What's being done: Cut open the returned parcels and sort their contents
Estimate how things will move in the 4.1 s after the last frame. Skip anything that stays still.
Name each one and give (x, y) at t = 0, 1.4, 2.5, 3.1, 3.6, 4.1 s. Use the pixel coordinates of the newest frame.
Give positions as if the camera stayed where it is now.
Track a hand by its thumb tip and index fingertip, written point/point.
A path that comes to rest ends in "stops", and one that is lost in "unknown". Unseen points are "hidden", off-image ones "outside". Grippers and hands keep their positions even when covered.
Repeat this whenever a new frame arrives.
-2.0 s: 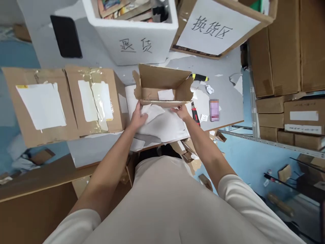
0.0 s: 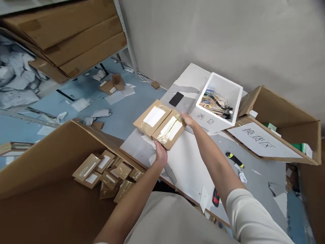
long taped cardboard parcel: (170, 129) (192, 165) (188, 166) (192, 168) stops
right hand: (180, 112)/(179, 117) (207, 191)/(205, 183) (205, 193)/(206, 182) (211, 192)/(206, 189) (217, 183)/(208, 182) (216, 186)/(211, 178)

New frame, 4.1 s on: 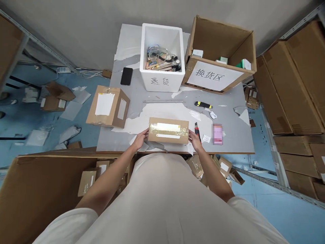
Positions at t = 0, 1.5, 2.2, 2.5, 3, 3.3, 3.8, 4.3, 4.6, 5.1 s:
long taped cardboard parcel: (169, 131) (169, 131) (169, 126) (169, 125) (169, 126) (169, 126) (169, 125) (170, 126) (171, 125) (172, 124)
red and black utility knife: (197, 131) (197, 131) (197, 131) (197, 130) (182, 113) (161, 123) (160, 121) (169, 124) (199, 125) (204, 129)
left hand: (149, 135)/(152, 129) (154, 144)/(155, 137) (156, 131)/(151, 126) (155, 131)/(149, 124) (159, 138)/(162, 133) (159, 137)/(162, 133) (159, 136)/(162, 131) (159, 136)/(162, 133) (161, 136)/(163, 131) (169, 138)/(168, 117)
right hand: (189, 133)/(186, 130) (184, 145)/(182, 138) (191, 128)/(187, 128) (196, 139)/(200, 134) (189, 125)/(187, 114) (169, 129)/(160, 123) (171, 125)/(158, 122) (180, 126)/(169, 124) (210, 129)/(196, 126) (203, 136)/(202, 129)

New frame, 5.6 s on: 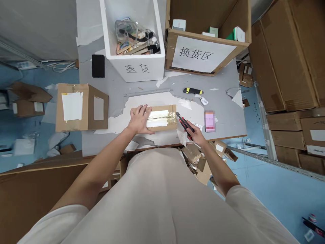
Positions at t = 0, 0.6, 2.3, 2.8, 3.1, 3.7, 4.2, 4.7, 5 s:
red and black utility knife: (185, 125) (188, 133) (180, 129) (181, 113) (173, 100) (180, 121) (182, 122) (184, 128) (185, 132)
left hand: (154, 134)/(151, 108) (154, 133)/(151, 107) (145, 102)/(140, 93) (132, 115)/(132, 114) (134, 131)/(130, 129) (149, 134)/(144, 108) stops
right hand: (187, 129)/(186, 120) (192, 138)/(187, 131) (179, 134)/(179, 132) (179, 117)/(178, 115) (171, 105)/(171, 102) (181, 127)/(182, 116) (183, 127)/(181, 117) (188, 135)/(184, 125) (189, 139)/(184, 129)

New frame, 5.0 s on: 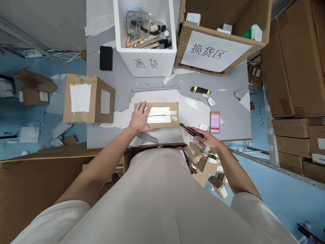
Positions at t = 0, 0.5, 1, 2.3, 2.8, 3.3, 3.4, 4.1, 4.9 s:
long taped cardboard parcel: (157, 115) (157, 115) (158, 118) (157, 118) (157, 109) (157, 108) (157, 108) (158, 109) (160, 109)
red and black utility knife: (192, 131) (188, 121) (185, 117) (184, 109) (165, 106) (151, 107) (151, 106) (155, 108) (197, 113)
left hand: (155, 130)/(151, 105) (138, 115)/(133, 102) (140, 126)/(141, 122) (144, 126)/(141, 118) (148, 124)/(152, 119) (147, 121)/(153, 117) (147, 121)/(153, 117) (147, 122)/(152, 117) (155, 124)/(154, 114)
right hand: (195, 139)/(191, 129) (182, 126)/(186, 122) (177, 121)/(182, 120) (177, 113)/(183, 114) (169, 114)/(163, 103) (158, 110)/(145, 106) (158, 109)/(145, 106) (164, 109)/(150, 107) (203, 119)/(199, 109)

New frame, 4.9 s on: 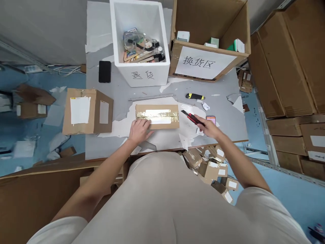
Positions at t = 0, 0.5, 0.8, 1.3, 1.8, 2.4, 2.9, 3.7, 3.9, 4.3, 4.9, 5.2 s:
red and black utility knife: (193, 119) (196, 118) (195, 117) (192, 123) (190, 130) (177, 120) (151, 99) (173, 127) (167, 112) (178, 122) (184, 122) (183, 122)
left hand: (153, 131)/(152, 121) (157, 130)/(153, 106) (157, 129)/(153, 106) (156, 130)/(153, 107) (157, 131)/(152, 107) (142, 116)/(138, 108) (149, 138)/(145, 137) (140, 111)/(138, 110) (137, 126)/(133, 126) (150, 131)/(146, 108) stops
right hand: (199, 124)/(194, 115) (188, 124)/(188, 116) (191, 126)/(187, 118) (191, 131)/(187, 123) (193, 137)/(189, 129) (182, 116)/(182, 116) (167, 100)/(169, 97) (181, 126)/(180, 125) (179, 112)/(178, 111) (184, 125)/(185, 119) (185, 127)/(184, 119) (186, 130)/(182, 122)

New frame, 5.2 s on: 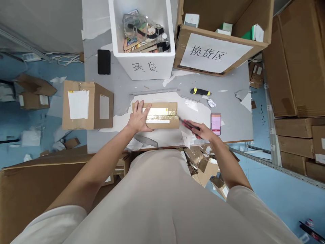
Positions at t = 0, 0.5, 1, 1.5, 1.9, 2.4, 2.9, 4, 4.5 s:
long taped cardboard parcel: (156, 115) (156, 116) (155, 118) (155, 117) (154, 112) (153, 115) (156, 116) (134, 123) (140, 125)
red and black utility knife: (189, 125) (198, 129) (186, 127) (153, 162) stops
brown packing paper: hidden hidden hidden hidden (142, 121) (142, 121) (146, 124) (130, 123) (131, 123)
left hand: (153, 131)/(151, 105) (154, 132)/(150, 105) (149, 123)/(139, 108) (146, 132)/(149, 125) (147, 130)/(147, 121) (135, 139)/(141, 113) (151, 130)/(148, 127) (121, 135)/(112, 124) (138, 135)/(118, 118)
right hand: (190, 129)/(185, 120) (199, 130)/(198, 121) (189, 130)/(191, 120) (165, 117)/(164, 105) (166, 99)/(165, 90) (169, 136)/(167, 132) (164, 119)/(163, 120) (142, 132)/(140, 117) (143, 131)/(145, 115)

